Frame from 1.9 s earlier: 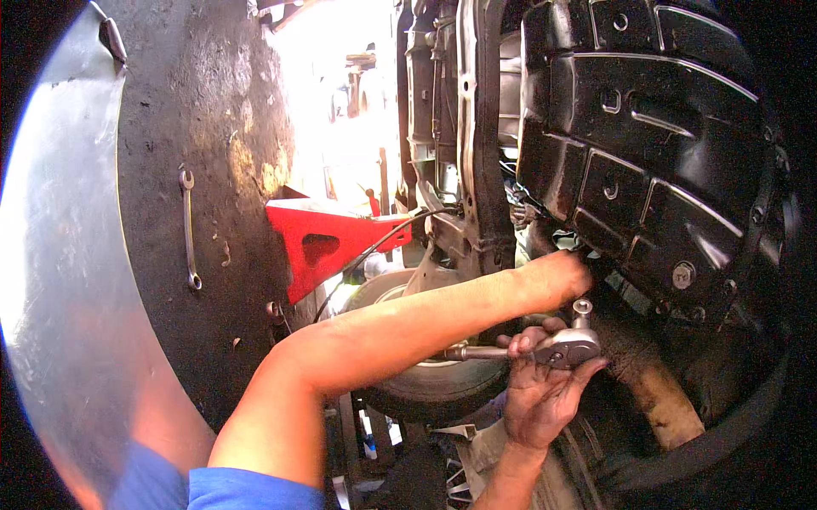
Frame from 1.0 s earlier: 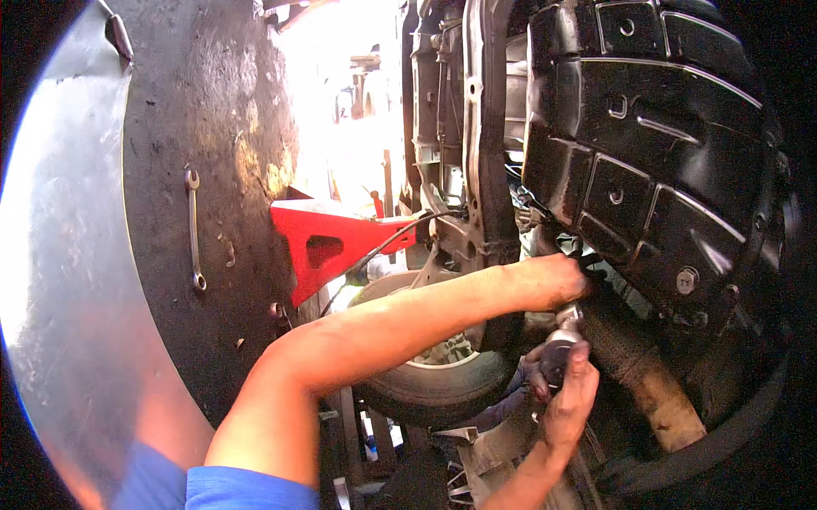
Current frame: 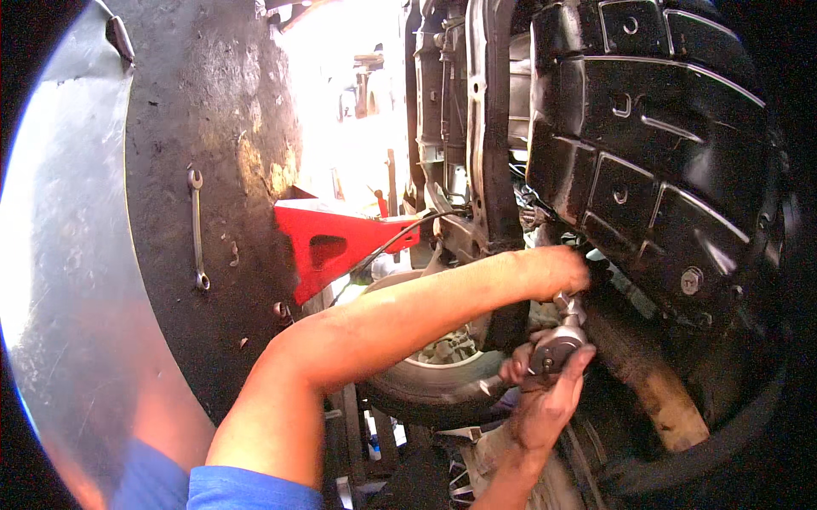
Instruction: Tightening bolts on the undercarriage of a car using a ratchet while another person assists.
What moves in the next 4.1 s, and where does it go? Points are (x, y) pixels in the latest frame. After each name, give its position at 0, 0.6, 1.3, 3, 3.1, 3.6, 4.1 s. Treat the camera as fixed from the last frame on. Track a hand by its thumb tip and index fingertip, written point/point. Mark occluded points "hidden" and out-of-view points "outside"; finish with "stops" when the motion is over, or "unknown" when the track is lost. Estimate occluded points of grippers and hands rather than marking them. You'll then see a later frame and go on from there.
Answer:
chrome ratchet wrench: (550, 356) (553, 352) (543, 350) (559, 331) (558, 332) (545, 323) (564, 345)
left hand: (560, 292)/(566, 287) (559, 286)/(568, 284) (554, 287)/(558, 284) (573, 331)/(565, 293) (572, 330)/(562, 293) (573, 311)/(566, 297) (585, 352)/(575, 319)
right hand: (594, 347)/(541, 334) (608, 358)/(555, 332) (556, 335)/(537, 352) (586, 331)/(582, 329) (592, 328)/(590, 324) (593, 290)/(570, 280) (582, 302)/(569, 288)

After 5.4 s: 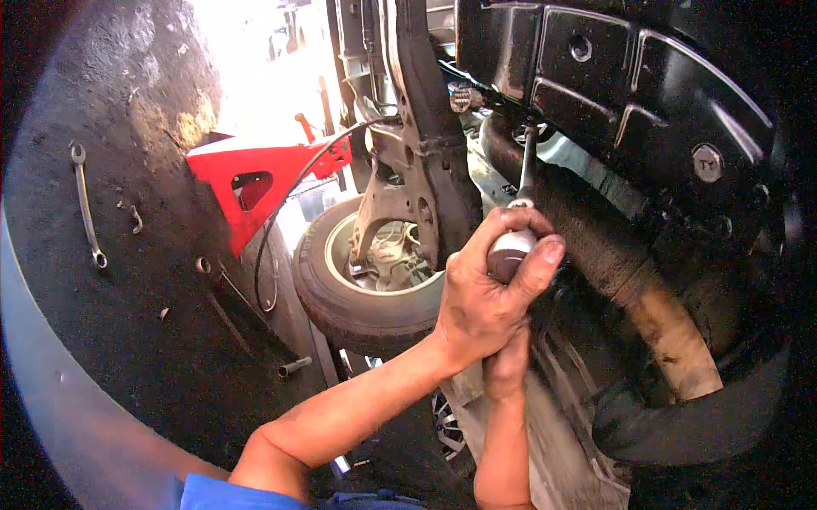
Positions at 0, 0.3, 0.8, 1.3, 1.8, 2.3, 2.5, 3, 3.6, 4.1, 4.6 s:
chrome ratchet wrench: (511, 258) (544, 265) (600, 258) (612, 273) (578, 270) (598, 264) (600, 267) (574, 273) (581, 262) (604, 262) (561, 273)
long socket extension bar: (529, 163) (535, 166) (548, 152) (555, 162) (547, 156) (533, 155) (538, 156) (539, 154) (537, 155) (532, 146) (531, 149)
left hand: (545, 245)/(536, 226) (584, 269)/(552, 218) (608, 260)/(610, 207) (620, 303)/(626, 248) (604, 294)/(597, 238) (608, 255)/(588, 253) (606, 273)/(590, 263) (589, 286)/(574, 259) (614, 239)/(579, 250) (610, 258)/(592, 255) (607, 253)/(580, 254)
right hand: (498, 314)/(485, 277) (464, 337)/(462, 328) (528, 327)/(521, 289) (468, 317)/(454, 303) (468, 328)/(474, 325) (468, 340)/(478, 313) (424, 334)/(437, 308) (509, 333)/(523, 331) (477, 345)/(479, 309) (453, 323)/(451, 295) (502, 323)/(507, 323)

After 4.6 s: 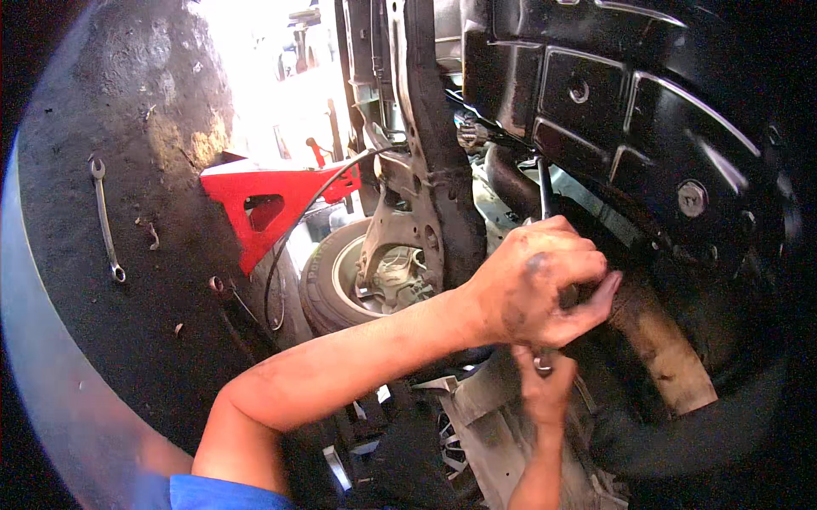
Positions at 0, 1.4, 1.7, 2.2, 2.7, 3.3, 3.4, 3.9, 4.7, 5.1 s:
chrome ratchet wrench: (569, 303) (622, 305) (611, 293) (570, 298) (558, 289) (551, 307) (551, 326) (579, 373) (576, 336) (412, 292)
long socket extension bar: (545, 189) (562, 186) (561, 183) (551, 191) (553, 187) (549, 190) (550, 200) (554, 229) (534, 215) (527, 198)
left hand: (611, 286)/(586, 288) (625, 302)/(604, 295) (628, 274)/(604, 274) (591, 276)/(575, 283) (585, 267)/(566, 273) (581, 289)/(561, 296) (581, 307)/(564, 312) (590, 363)/(580, 354) (571, 343)/(564, 320) (561, 324)/(553, 302)
right hand: (512, 350)/(516, 349) (479, 360)/(485, 330) (487, 348)/(494, 325) (516, 338)/(501, 314) (568, 234)/(534, 220) (560, 202)/(546, 224) (565, 208)/(554, 233) (562, 222)/(558, 245) (557, 202)/(548, 226) (524, 207)/(503, 214)

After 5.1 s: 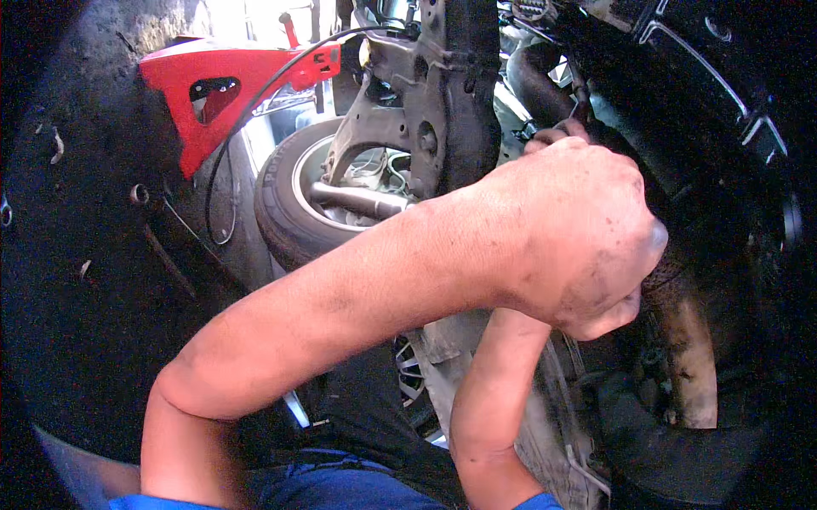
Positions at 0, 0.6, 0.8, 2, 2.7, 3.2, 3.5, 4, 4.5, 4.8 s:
chrome ratchet wrench: (402, 208) (637, 268) (649, 265) (622, 282) (598, 262) (598, 255) (607, 258) (622, 257) (600, 240) (639, 244)
long socket extension bar: (583, 115) (596, 130) (600, 126) (598, 132) (592, 116) (593, 111) (597, 110) (614, 101) (600, 112) (622, 123)
left hand: (606, 289)/(599, 257) (644, 285)/(634, 260) (647, 292)/(639, 258) (646, 273)/(631, 252) (646, 257)/(633, 244) (645, 247)/(630, 236) (651, 250)/(638, 235) (676, 262)/(662, 199) (660, 249)/(631, 172) (686, 265)/(661, 212)
right hand: (564, 126)/(538, 126) (559, 242)/(536, 221) (498, 239)/(479, 217) (259, 342)/(261, 330) (346, 336)/(349, 320) (385, 317)/(389, 296) (393, 305)/(395, 281) (439, 294)/(447, 265) (435, 315)/(428, 296) (373, 276)/(372, 267)

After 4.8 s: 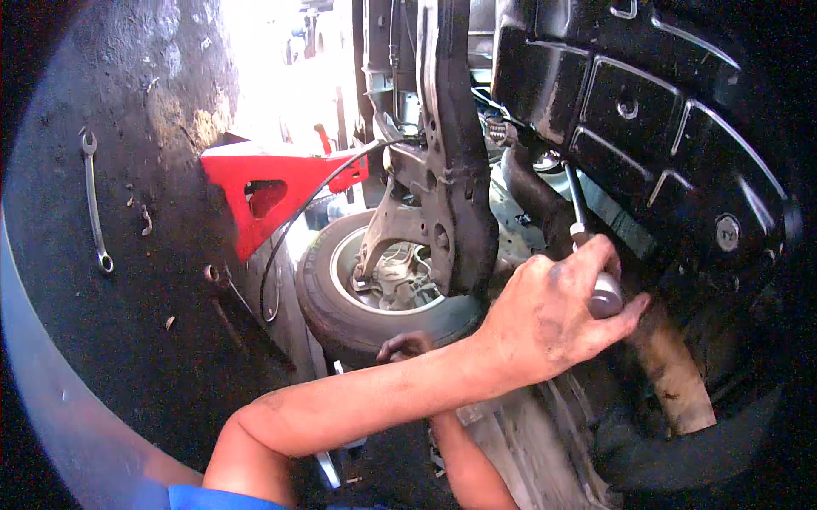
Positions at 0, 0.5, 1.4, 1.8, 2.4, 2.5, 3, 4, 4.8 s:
chrome ratchet wrench: (603, 297) (605, 303) (574, 281) (526, 280) (582, 318) (592, 326) (603, 310) (600, 299) (620, 296)
long socket extension bar: (576, 199) (571, 196) (562, 190) (544, 190) (559, 207) (570, 210) (567, 200) (561, 189) (569, 185)
left hand: (627, 306)/(599, 270) (610, 314)/(596, 290) (625, 305)/(586, 286) (593, 273)/(568, 279) (608, 321)/(584, 310) (610, 322)/(587, 311) (626, 322)/(599, 304) (609, 308)/(595, 279) (615, 305)/(604, 277)
right hand: (392, 350)/(392, 343) (378, 352)/(391, 364) (431, 374)/(438, 360) (476, 403)/(496, 378) unknown

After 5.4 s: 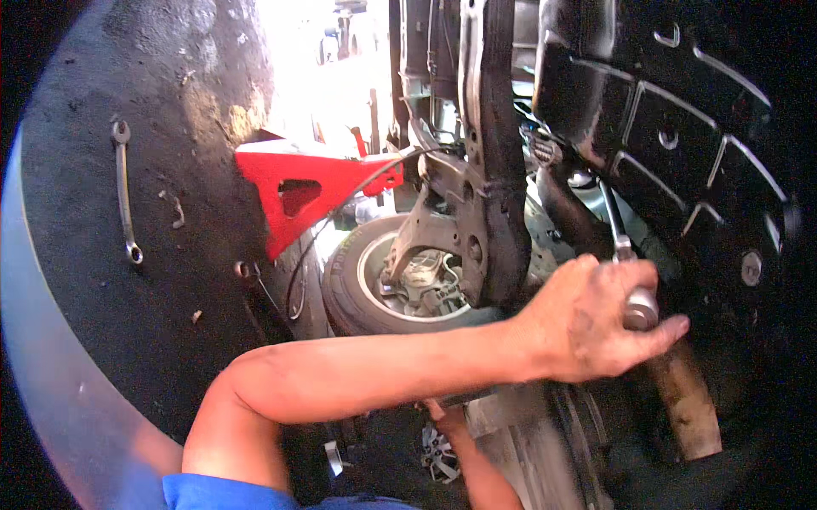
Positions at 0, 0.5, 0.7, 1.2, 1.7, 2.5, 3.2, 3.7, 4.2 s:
chrome ratchet wrench: (638, 310) (593, 303) (616, 312) (648, 345) (654, 348) (656, 337) (663, 318) (618, 346) (579, 335)
long socket extension bar: (613, 214) (614, 214) (620, 213) (634, 229) (630, 215) (628, 212) (632, 208) (627, 228) (614, 249)
metal cheater pipe: hidden (555, 425) (541, 419) hidden hidden hidden (400, 410) (324, 379) (324, 379)
left hand: (697, 343)/(664, 318) (655, 306)/(637, 312) (665, 321)/(642, 315) (673, 343)/(652, 273) (665, 350)/(655, 335) (657, 344)/(656, 327) (665, 327)/(663, 313) (647, 332)/(631, 328) (634, 338)/(603, 290)
right hand: (435, 399)/(437, 400) (505, 461)/(506, 449) (484, 443)/(490, 427) (434, 387)/(441, 395) (426, 390)/(429, 393) (413, 373)/(418, 369) (384, 408)/(385, 398) (411, 360)/(406, 349) unknown

